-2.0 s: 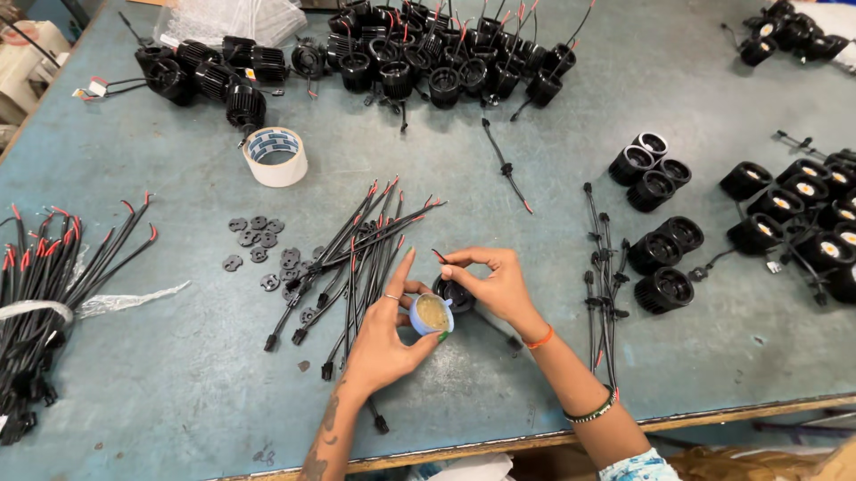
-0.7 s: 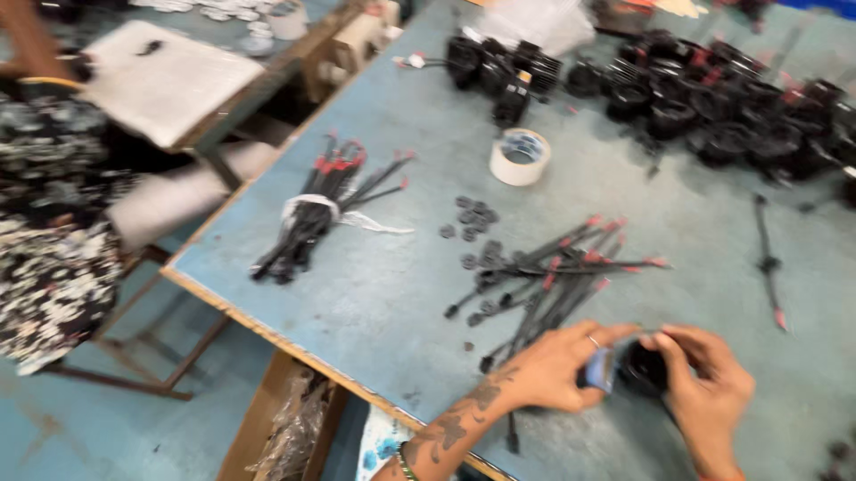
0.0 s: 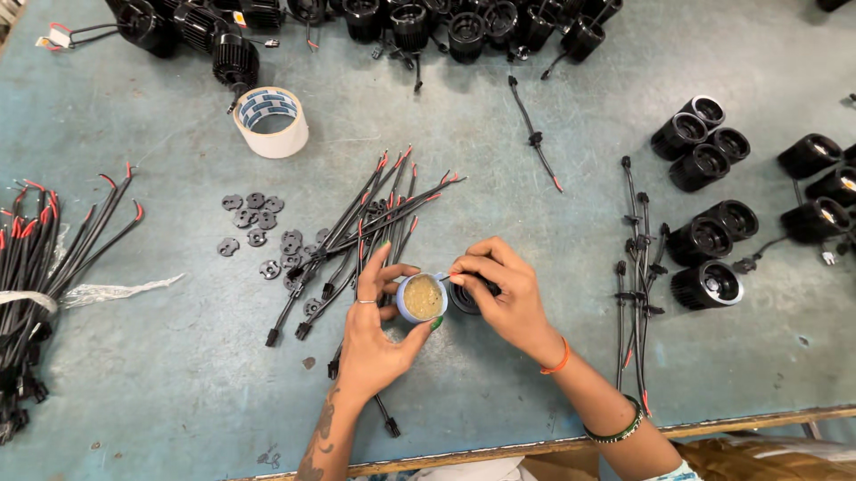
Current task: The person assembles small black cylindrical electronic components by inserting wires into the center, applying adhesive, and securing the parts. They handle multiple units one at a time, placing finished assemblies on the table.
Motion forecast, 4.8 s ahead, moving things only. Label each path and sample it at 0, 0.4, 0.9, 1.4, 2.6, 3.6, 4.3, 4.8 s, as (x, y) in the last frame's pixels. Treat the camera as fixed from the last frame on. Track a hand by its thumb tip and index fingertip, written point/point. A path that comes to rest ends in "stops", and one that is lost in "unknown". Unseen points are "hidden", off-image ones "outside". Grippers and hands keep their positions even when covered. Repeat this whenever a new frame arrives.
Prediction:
small blue tub of yellow paste: (423, 298) (425, 303) (417, 298) (417, 293) (383, 286) (362, 270) (346, 286) (295, 314)
black cylindrical housing with wire: (468, 294) (465, 299) (465, 296) (464, 295) hidden (457, 73) (442, 60) (442, 60)
small bunch of black cables with grommets: (629, 301) (629, 301) (629, 301) (629, 301) (629, 301) (629, 301) (629, 301) (633, 319)
left hand: (434, 321)/(387, 243) (435, 329)/(389, 248) (427, 320)/(378, 247) (425, 318)/(396, 268) (429, 271)/(394, 229) (404, 277)/(326, 236) (364, 298)/(280, 266) unknown
right hand: (456, 279)/(457, 268) (449, 285)/(448, 275) (455, 278)/(454, 267) (457, 281)/(446, 265) (423, 228)/(411, 198) (443, 27)/(452, 24) (618, 155)/(631, 144) (621, 305)/(656, 301)

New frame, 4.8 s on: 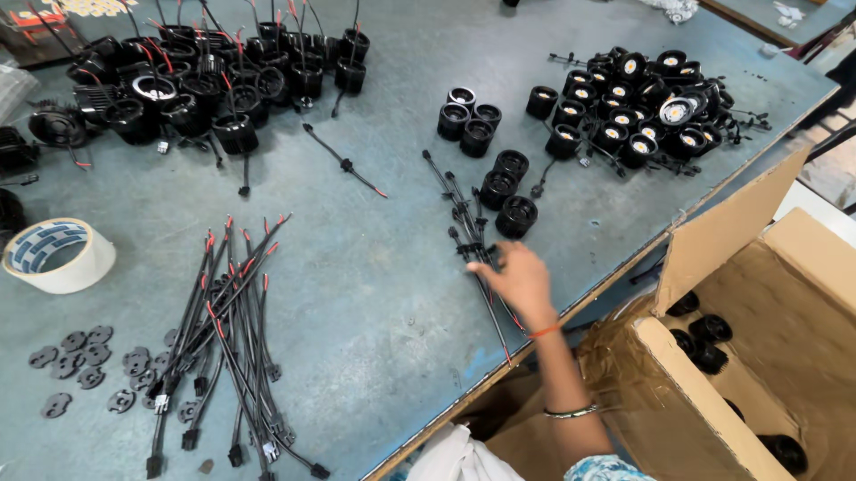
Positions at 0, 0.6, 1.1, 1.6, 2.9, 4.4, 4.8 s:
small blue tub of yellow paste: (154, 426) outside stops
black finned cylindrical housing: (516, 216) (516, 216) (516, 216) (516, 216) (516, 216) (345, 362) (362, 369)
black cable with grommet and red tip: (346, 164) (346, 164) (347, 165) (418, 278) (616, 167) (376, 351) (382, 357)
small bunch of black cables with grommets: (477, 267) (309, 288) stops
pair of black cables with grommets: (461, 211) (446, 221) (398, 240) stops
right hand: (476, 263)/(499, 248) (453, 198)/(454, 187) (374, 182)/(378, 180) (435, 259)/(430, 252) (614, 157)/(618, 143) (388, 346)/(379, 342) (388, 364)/(379, 358)

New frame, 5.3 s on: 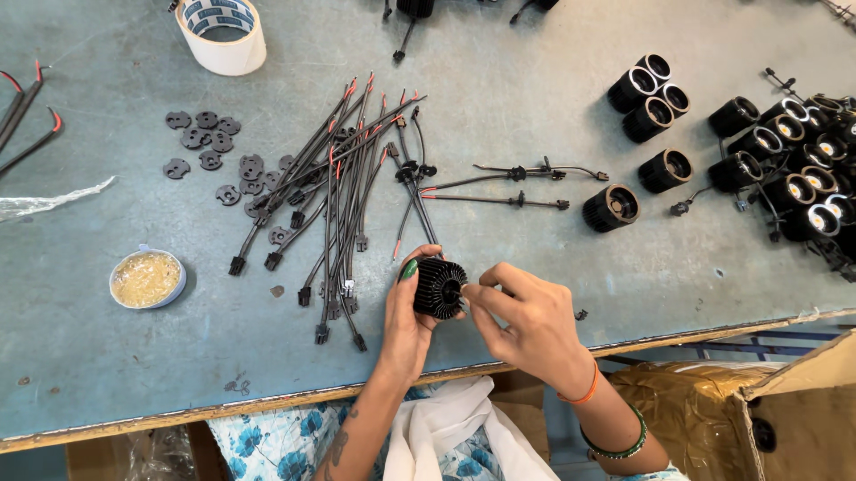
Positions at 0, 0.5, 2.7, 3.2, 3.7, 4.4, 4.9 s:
black finned cylindrical housing: (436, 287) (439, 284) (407, 261) (406, 261) (404, 263) (415, 280) (422, 281)
black cable with grommet and red tip: (467, 291) (466, 282) (481, 268) (480, 268) (479, 270) (528, 264) (541, 252)
left hand: (412, 269)/(435, 250) (416, 270)/(435, 247) (377, 256)/(396, 231) (376, 256)/(396, 231) (375, 258)/(393, 233) (397, 279)/(401, 239) (419, 286)/(409, 240)

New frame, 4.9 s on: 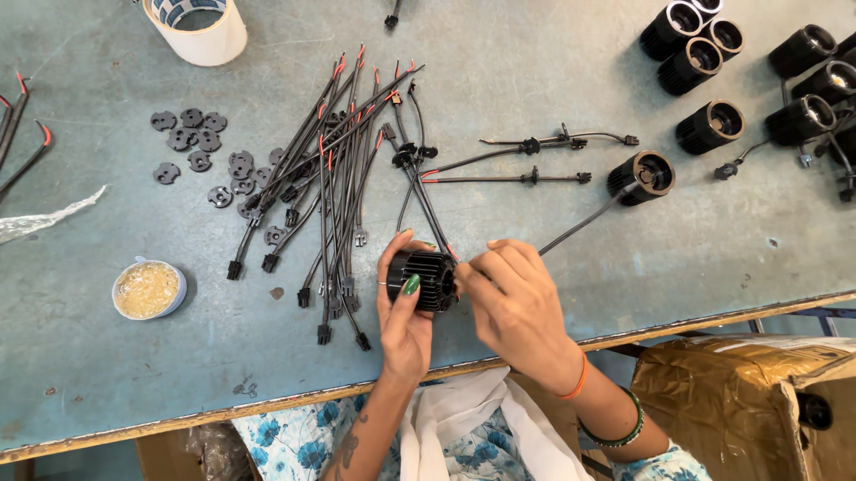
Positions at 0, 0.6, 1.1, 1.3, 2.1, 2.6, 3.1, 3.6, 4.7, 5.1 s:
black finned cylindrical housing: (421, 281) (404, 279) (404, 284) (404, 283) (403, 287) (416, 287) (471, 288) (445, 278) (410, 273) (435, 288)
black cable with grommet and red tip: (548, 247) (472, 280) (534, 242) (522, 240) (541, 273) (556, 270) (500, 258) (509, 280) (533, 271) (470, 252)
left hand: (417, 286)/(407, 235) (377, 282)/(381, 235) (376, 289)/(384, 238) (384, 288)/(388, 240) (408, 305)/(359, 248) (429, 311)/(381, 239) (487, 299)/(443, 245) (449, 308)/(412, 227) (410, 287)/(400, 230) (470, 292)/(403, 244)
right hand: (473, 287)/(462, 267) (450, 282)/(455, 273) (458, 295)/(451, 284) (444, 293)/(431, 279) (447, 299)/(453, 286) (469, 305)/(460, 291) (508, 295)/(503, 280) (489, 282)/(482, 267) (446, 295)/(442, 284) (474, 273)/(468, 253)

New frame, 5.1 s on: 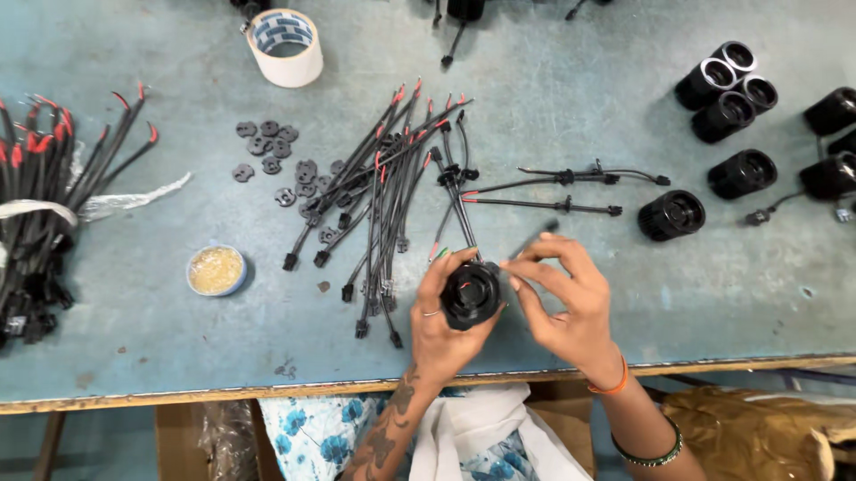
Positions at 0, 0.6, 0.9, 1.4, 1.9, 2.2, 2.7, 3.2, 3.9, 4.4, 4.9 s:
black finned cylindrical housing: (469, 294) (504, 289) (505, 292) (499, 284) (485, 292) (484, 292) (484, 296) hidden hidden (562, 253) (537, 307)
black cable with grommet and red tip: (506, 262) (501, 238) (498, 227) (495, 210) (483, 222) (476, 226) (474, 228) (474, 218) (491, 203) (458, 221) (445, 257)
left hand: (501, 302)/(445, 249) (512, 310)/(491, 235) (516, 305)/(497, 234) (503, 291)/(488, 243) (496, 303)/(458, 236) (497, 297)/(449, 234) (497, 307)/(464, 244) (506, 308)/(539, 262) (542, 280)/(571, 251) (546, 259)/(570, 226) (539, 317)/(566, 224)
right hand: (509, 281)/(505, 260) (515, 284)/(508, 269) (522, 267)/(513, 262) (518, 260)/(520, 258) (502, 280)/(494, 273) (503, 282)/(494, 275) (490, 298)/(492, 276) (531, 264)/(526, 249) (535, 254)/(530, 240) (545, 257)/(541, 243) (548, 260)/(544, 246)

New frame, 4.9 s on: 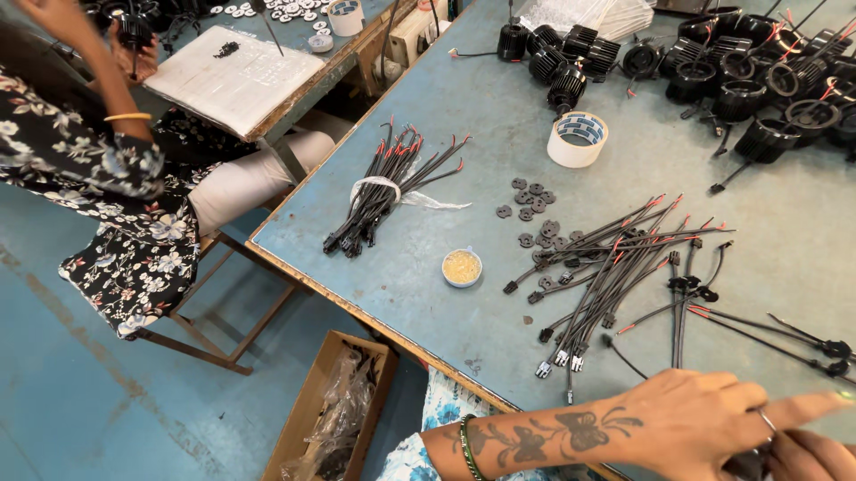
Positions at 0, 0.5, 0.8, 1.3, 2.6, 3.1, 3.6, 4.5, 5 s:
black finned cylindrical housing: (749, 466) outside outside (726, 451) (627, 375) (616, 384) (623, 380) (614, 379) (638, 400)
black cable with grommet and red tip: (631, 365) (616, 382) (610, 379) (757, 463) (674, 415) (658, 427) (656, 416) (643, 405) (685, 456)
left hand: (743, 480)/(830, 395) (715, 476)/(808, 437) outside/(750, 435) (708, 473)/(757, 421) (601, 364)/(629, 351) (606, 373)/(626, 367) (618, 376)/(637, 350) (626, 394)/(617, 344) (670, 431)/(651, 364)
right hand: (756, 439)/(755, 420) outside/(778, 466) outside/(755, 461) outside/(783, 466) (677, 432)/(689, 407) (667, 426)/(665, 417) (660, 430)/(666, 423) (643, 408)/(634, 404) (705, 435)/(714, 410)

